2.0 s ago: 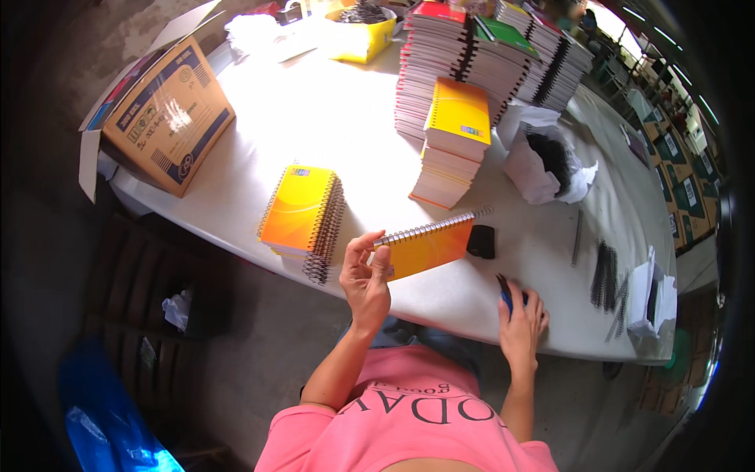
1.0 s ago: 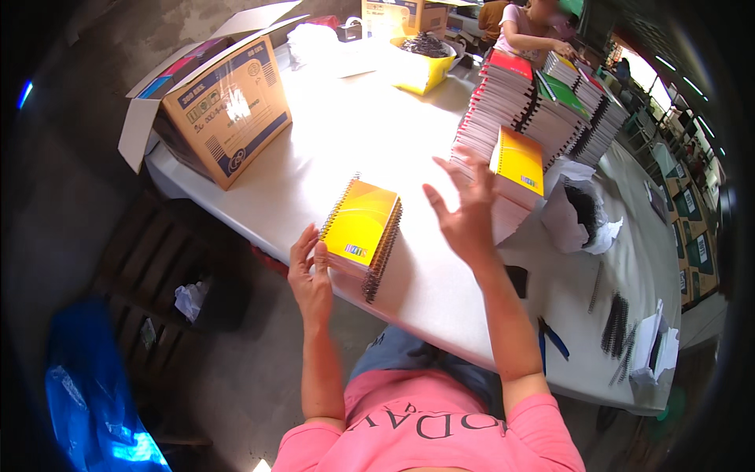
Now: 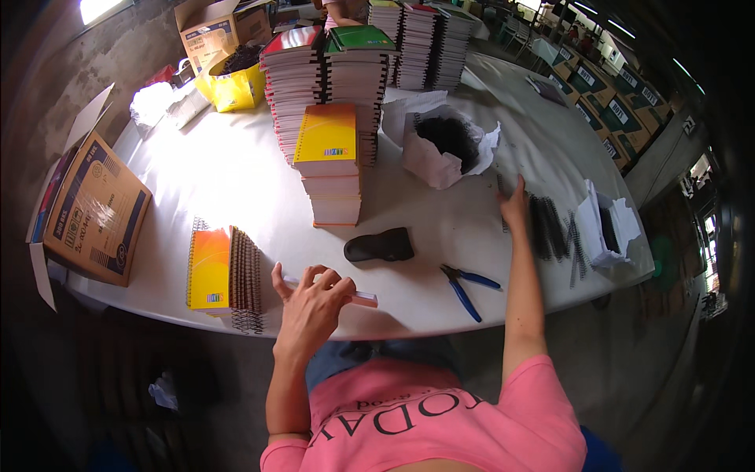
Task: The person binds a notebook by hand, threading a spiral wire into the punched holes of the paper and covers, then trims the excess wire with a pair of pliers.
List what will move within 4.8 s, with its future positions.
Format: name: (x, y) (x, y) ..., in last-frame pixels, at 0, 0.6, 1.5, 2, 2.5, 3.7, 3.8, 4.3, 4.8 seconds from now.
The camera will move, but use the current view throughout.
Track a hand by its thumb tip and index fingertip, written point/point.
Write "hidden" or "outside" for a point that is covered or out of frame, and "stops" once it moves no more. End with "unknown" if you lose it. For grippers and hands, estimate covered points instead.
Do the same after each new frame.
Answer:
yellow-orange notebook: (340, 295) (342, 298) (346, 301) (351, 292) (352, 287) (353, 278) (350, 279) (356, 279) (359, 277)
black spiral wire: (504, 206) (407, 286) (411, 306) (414, 293) (422, 288) (399, 279) (410, 288) (373, 278) (365, 259)
black rubber pad: (379, 247) (379, 247) (379, 247) (386, 278) (384, 268) (366, 251) (379, 284) (342, 251) (362, 239)
left hand: (347, 295)/(347, 290) (374, 295)/(345, 288) (379, 303)/(342, 277) (377, 293)/(339, 284) (378, 290)/(343, 279) (372, 284)/(340, 268) (371, 286)/(337, 269) (371, 287)/(315, 256) (334, 267)/(313, 255)
right hand: (503, 192)/(520, 172) (395, 289)/(385, 276) (392, 273)/(373, 251) (397, 272)/(385, 269) (397, 271)/(385, 268) (381, 256)/(367, 254) (377, 259)/(363, 258) (360, 259)/(346, 255) (441, 259)/(448, 221)

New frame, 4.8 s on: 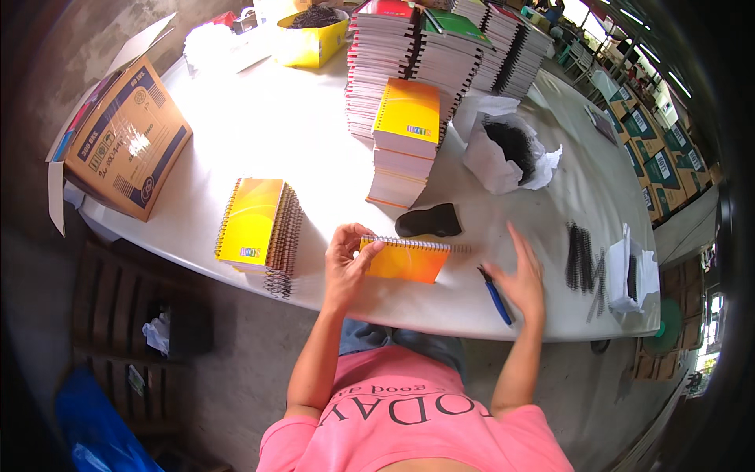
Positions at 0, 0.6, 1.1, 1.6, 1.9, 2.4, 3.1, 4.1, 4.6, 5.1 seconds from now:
yellow-orange notebook: (403, 261) (390, 254) (398, 249) (388, 249) (336, 252) (277, 161) (254, 216) stops
yellow-orange notebook: (408, 110) (408, 110) (408, 110) (408, 110) (408, 110) (408, 110) (422, 111) (378, 273) (382, 268) (386, 270)
black spiral wire: (415, 244) (403, 242) (411, 236) (393, 224) (328, 225) (302, 223) (275, 221) stops
black spiral wire: hidden hidden hidden hidden hidden hidden hidden (574, 236) (529, 247) (452, 278)
blue-handled pliers: (495, 291) (434, 279) (414, 296) (504, 280) (514, 283) stops
left hand: (383, 244)/(364, 227) (398, 257)/(352, 219) (390, 261)/(354, 226) (340, 249)/(320, 221) (277, 275)/(254, 255) (240, 259)/(207, 240) (254, 253)/(238, 233) (390, 280)/(388, 259) (422, 272)/(395, 259) (422, 276)/(391, 258)
right hand: (486, 264)/(501, 228) (423, 302)/(427, 268) (418, 308)/(408, 277) (492, 286)/(508, 265) (383, 234)/(392, 188) (228, 183)/(231, 189) (439, 112)/(464, 86) (568, 240)/(578, 231) (523, 245)/(519, 220) (437, 281)/(431, 268)

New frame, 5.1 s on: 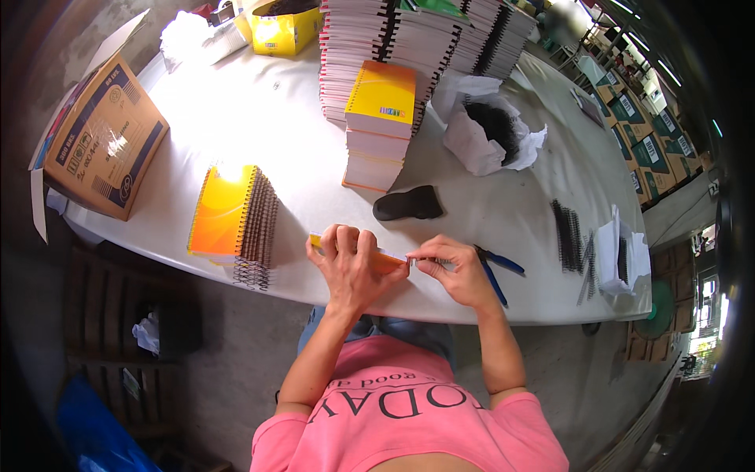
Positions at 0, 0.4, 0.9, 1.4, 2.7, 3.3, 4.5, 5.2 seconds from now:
yellow-orange notebook: (366, 256) (366, 255) (368, 266) (369, 269) (375, 263) (383, 249) (362, 229) (225, 200)
black spiral wire: (434, 262) (432, 260) (448, 272) (437, 276) (398, 266) (383, 233) (365, 209) (197, 199)
blue-handled pliers: (493, 265) (493, 265) (493, 265) (493, 265) (493, 265) (488, 270) (447, 257) (492, 263)
black rubber pad: (408, 204) (408, 204) (417, 200) (431, 256) (383, 228) (406, 205) stops
left hand: (403, 261)/(370, 244) (404, 265)/(369, 244) (400, 271)/(362, 252) (397, 270)/(362, 251) (390, 267)/(339, 229) (354, 238)/(345, 223) (330, 236)/(255, 214) (196, 244)/(172, 234)
right hand: (418, 266)/(412, 252) (422, 255)/(410, 241) (430, 222)/(415, 202) (432, 242)/(413, 239) (391, 233)/(377, 222) (487, 281)/(504, 256) (442, 271)/(454, 240) (240, 172)/(239, 151)

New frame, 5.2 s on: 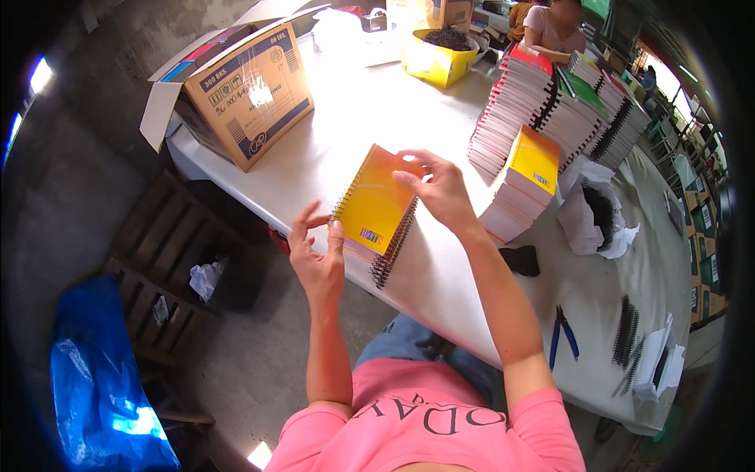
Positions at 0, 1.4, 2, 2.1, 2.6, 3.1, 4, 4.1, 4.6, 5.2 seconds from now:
yellow-orange notebook: (536, 159) (482, 267) (468, 289) (469, 288) (463, 287) (465, 291) (469, 297) (469, 298) (469, 296) (467, 292)
black spiral wire: hidden hidden (613, 304) (618, 313) (580, 296) (522, 316) (523, 329) (524, 327) (518, 323) (517, 324)
black rubber pad: (519, 261) (519, 261) (519, 261) (519, 261) (519, 261) (519, 261) (525, 260) (556, 293) (506, 307) (508, 308)
left hand: (336, 225)/(314, 206) (472, 262)/(475, 255) (494, 304)/(478, 282) (497, 302)/(481, 281) (494, 303)/(476, 285) (493, 304)/(478, 284) (494, 313)/(473, 287) (494, 314)/(473, 288) (489, 311)/(471, 285) (485, 297)/(461, 263)
right hand: (399, 180)/(400, 161) (610, 294)/(642, 284) (614, 305)/(624, 299) (619, 307)/(623, 302) (578, 291)/(575, 273) (510, 312)/(504, 299) (527, 273)/(524, 255) (530, 289)/(526, 275) (516, 304)/(508, 295) (509, 285)/(498, 275)

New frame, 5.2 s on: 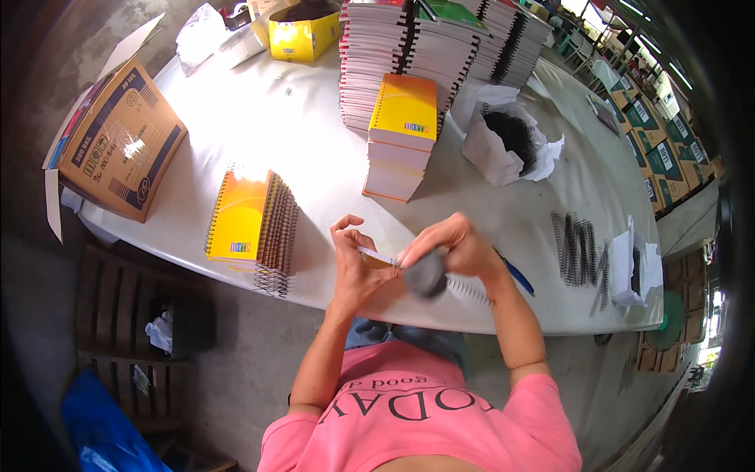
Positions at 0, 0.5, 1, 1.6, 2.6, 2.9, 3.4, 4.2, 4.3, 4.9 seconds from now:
yellow-orange notebook: (383, 264) (390, 260) (406, 255) (418, 232) (344, 225) (245, 209) (207, 181) (241, 215) stops
yellow-orange notebook: (405, 106) (405, 106) (405, 106) (405, 106) (405, 106) (405, 106) (405, 106) (405, 106) (413, 105) (392, 184)
black spiral wire: (448, 283) (425, 271) (416, 245) (424, 227) (343, 200) (222, 187) (234, 172) (266, 219) stops
blue-handled pliers: (516, 274) (516, 274) (516, 274) (472, 277) (510, 271) stops
black rubber pad: (426, 274) (388, 258) (429, 226) stops
left hand: (404, 263)/(364, 238) (411, 269)/(360, 230) (390, 242)/(358, 224) (403, 242)/(339, 205) (296, 250)/(266, 224) (204, 272)/(185, 260) (164, 227)/(129, 219) (192, 244)/(192, 227) (186, 258)/(172, 238) (362, 175)/(361, 147)
right hand: (426, 244)/(407, 238) (413, 245)/(393, 238) (461, 232)/(465, 198) (459, 280)/(467, 249) (459, 260)/(473, 228) (284, 191)/(291, 128) (213, 149)/(212, 92) (339, 119)/(359, 68) (412, 106)/(440, 73) (397, 241)/(441, 146)

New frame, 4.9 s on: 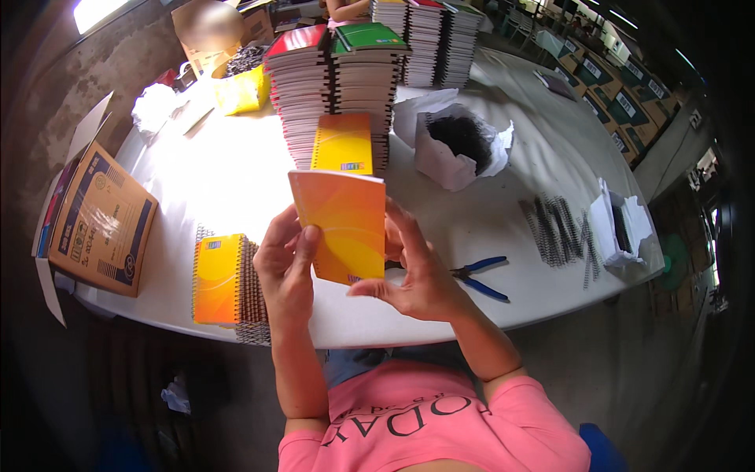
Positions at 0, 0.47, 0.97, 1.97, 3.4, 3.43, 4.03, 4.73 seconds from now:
yellow-orange notebook: (341, 227) (369, 298) (370, 297) (373, 299) (376, 303) (376, 303) (376, 300) (385, 281)
black spiral wire: hidden (545, 208) (440, 282) (427, 296) (420, 298) (411, 299) (390, 296) (399, 271)
blue-handled pliers: (477, 276) (477, 276) (477, 276) (477, 276) (477, 276) (477, 276) (477, 276) (443, 317)
black rubber pad: (386, 256) (386, 256) (386, 256) (386, 256) (394, 267) (399, 271) (371, 270) (381, 251)
left hand: (311, 227)/(306, 199) (367, 304)/(380, 282) (402, 295)/(377, 290) (403, 302)/(373, 287) (379, 298)/(350, 286) (382, 299)/(346, 284) (385, 298)/(333, 280) (387, 290)/(367, 292)
right hand: (357, 279)/(376, 181) (543, 217)/(548, 192) (432, 282)/(425, 267) (415, 303)/(405, 278) (407, 262)/(393, 256) (403, 269)/(388, 264) (392, 266)/(377, 255) (439, 325)/(441, 287)

